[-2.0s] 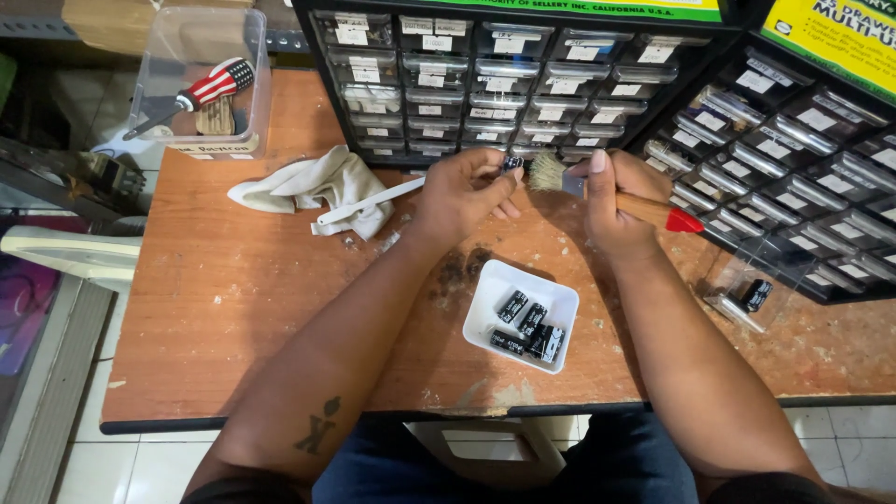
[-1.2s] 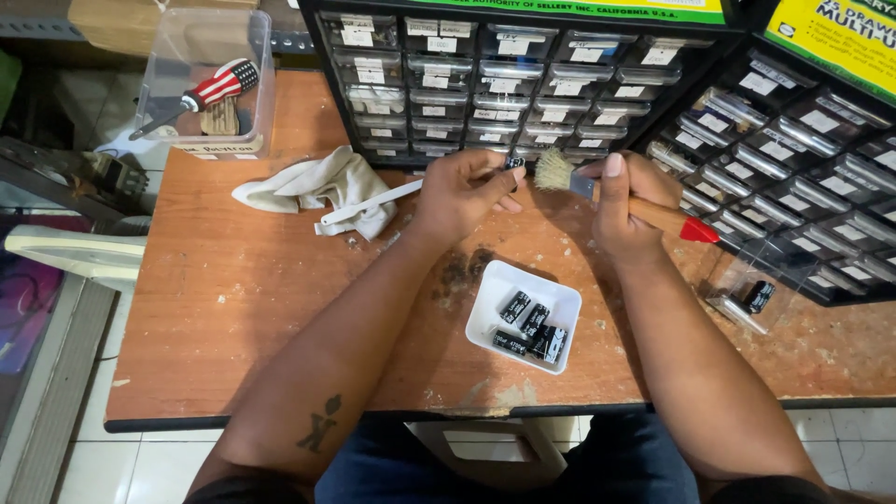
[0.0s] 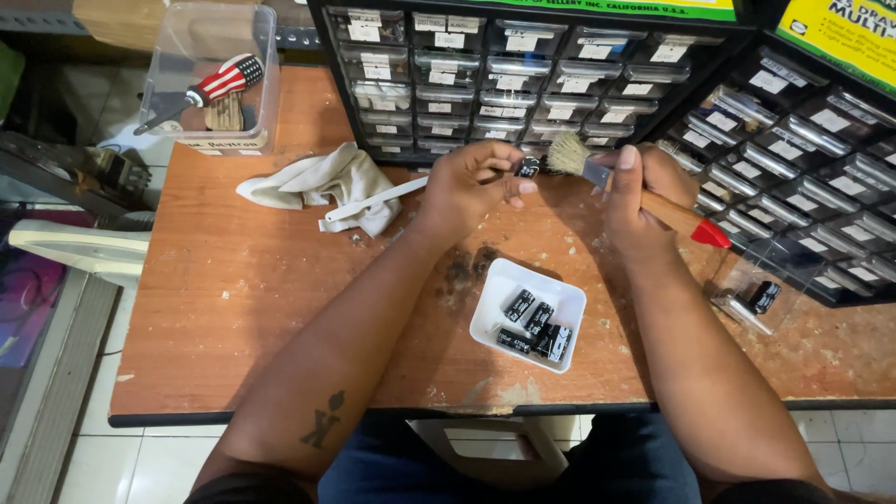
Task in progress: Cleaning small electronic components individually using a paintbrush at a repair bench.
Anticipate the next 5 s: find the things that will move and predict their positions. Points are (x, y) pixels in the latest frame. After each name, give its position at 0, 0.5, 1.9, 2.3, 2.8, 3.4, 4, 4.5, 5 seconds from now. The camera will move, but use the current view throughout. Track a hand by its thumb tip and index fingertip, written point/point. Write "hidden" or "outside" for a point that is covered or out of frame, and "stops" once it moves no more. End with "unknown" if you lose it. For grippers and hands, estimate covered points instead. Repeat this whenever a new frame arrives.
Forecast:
wooden paintbrush with red tip: (637, 195) (645, 174) (624, 189) (639, 178) (634, 184) (620, 187) (630, 178) stops
left hand: (532, 188)/(520, 161) (531, 185)/(518, 157) (527, 177)/(511, 147) (529, 182)/(516, 154) (525, 163)/(518, 166) (516, 167)/(517, 159) stops
right hand: (628, 152)/(596, 165) (659, 131)/(610, 154) (604, 153)/(583, 188) (640, 129)/(597, 160) (618, 139)/(588, 166) (585, 145)/(579, 171) (614, 137)/(584, 164) (594, 141)/(575, 165) (596, 141)/(574, 168)

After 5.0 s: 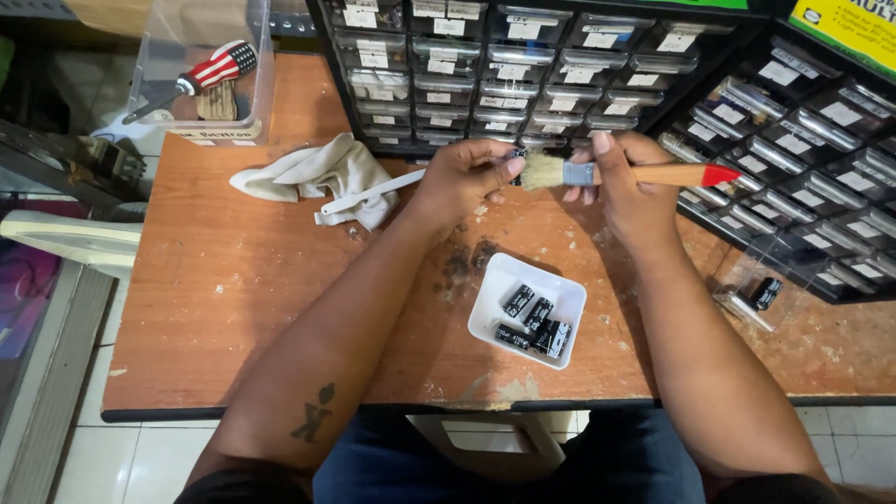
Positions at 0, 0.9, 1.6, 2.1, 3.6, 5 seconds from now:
wooden paintbrush with red tip: (627, 174) (633, 168) (630, 168) (630, 169) (619, 182) (609, 186)
right hand: (599, 133)/(575, 162) (612, 125)/(588, 155) (606, 129)/(592, 154) (605, 131)/(588, 157) (583, 149)/(577, 173) (564, 155)/(559, 183)

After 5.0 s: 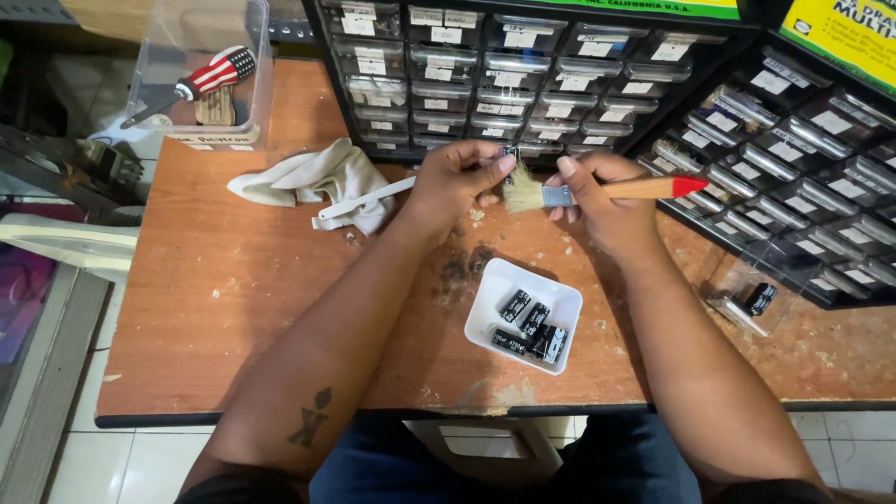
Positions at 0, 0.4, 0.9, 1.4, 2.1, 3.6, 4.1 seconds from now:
wooden paintbrush with red tip: (605, 192) (635, 180) (633, 177) (618, 182) (606, 189) (622, 184) (609, 193)
right hand: (560, 161)/(555, 189) (631, 135)/(598, 155) (628, 134)/(596, 161) (600, 141)/(573, 176) (573, 147)/(553, 181) (594, 145)/(578, 180) (575, 151)/(560, 185)

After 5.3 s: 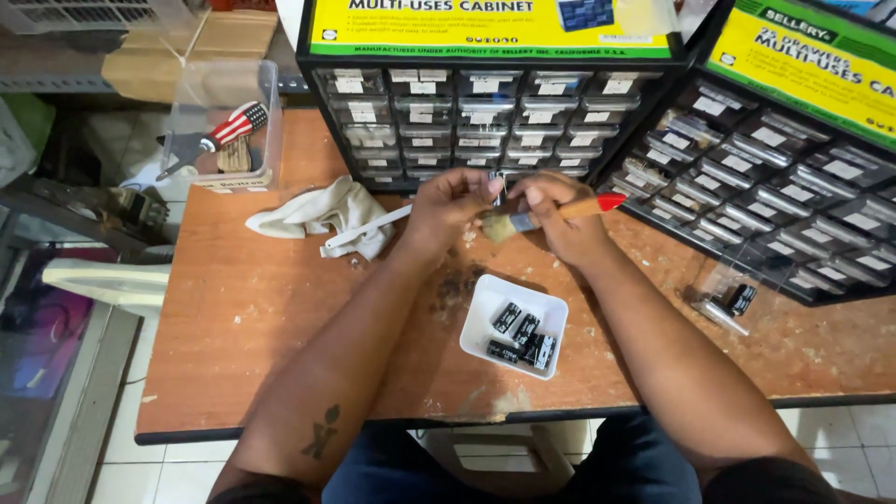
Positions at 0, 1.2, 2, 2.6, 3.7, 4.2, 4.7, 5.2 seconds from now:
wooden paintbrush with red tip: (554, 214) (556, 207) (554, 207) (616, 198) (605, 191) (589, 194) (613, 194) (585, 208)
right hand: (530, 186)/(510, 194) (528, 178)/(514, 196) (518, 186)/(512, 195) (634, 159)/(585, 167) (605, 148)/(569, 178) (573, 158)/(552, 201) (610, 152)/(576, 178) (555, 175)/(543, 218)

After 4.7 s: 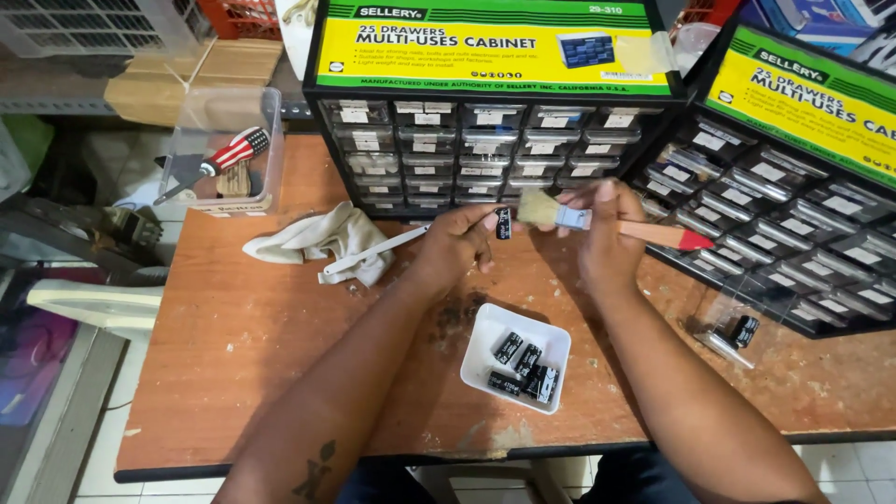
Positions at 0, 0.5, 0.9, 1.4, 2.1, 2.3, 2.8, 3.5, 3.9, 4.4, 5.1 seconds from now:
wooden paintbrush with red tip: (615, 225) (587, 239) (610, 256) (637, 312) (612, 305) (601, 284) (580, 277) (577, 279) (579, 279) (573, 280) (570, 264)
small black capacitor: (503, 223) (504, 224) (509, 225) (469, 241) (497, 277) (497, 277) (482, 274) (483, 270) (486, 269) (493, 278) (473, 267)
left hand: (492, 220)/(504, 205) (494, 222)/(495, 210) (507, 241)/(500, 212) (475, 248)/(469, 240) (517, 288)/(500, 267) (508, 294)/(494, 270) (486, 272)/(474, 266) (480, 267)/(470, 252) (490, 272)/(482, 257) (504, 283)/(493, 268) (483, 275)/(469, 264)
right hand: (611, 184)/(577, 208) (556, 205)/(544, 248) (589, 232)/(568, 241) (657, 291)/(609, 297) (591, 292)/(601, 282) (590, 273)/(588, 268) (562, 275)/(564, 262) (551, 280)/(554, 265) (551, 271)/(553, 257) (545, 276)/(547, 264) (551, 256)/(549, 249)

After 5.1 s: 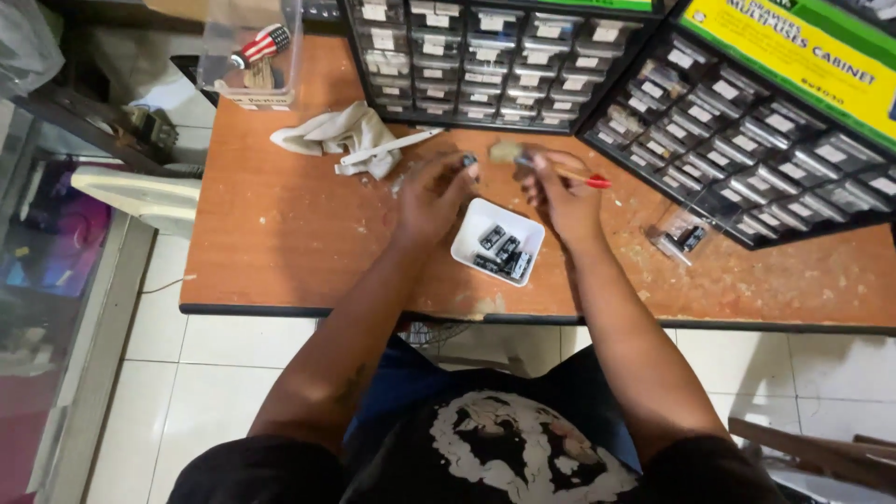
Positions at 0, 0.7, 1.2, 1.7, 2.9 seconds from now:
small black capacitor: (468, 162) hidden hidden hidden (675, 235)
left hand: (474, 165)/(464, 156) (688, 231)/(698, 226) (695, 234)/(694, 229) (700, 236)/(714, 247) (369, 245)/(365, 234)
right hand: (534, 158)/(535, 153) (522, 166)/(522, 160) (528, 175)/(523, 173) (526, 171)/(521, 172) (532, 162)/(523, 168)

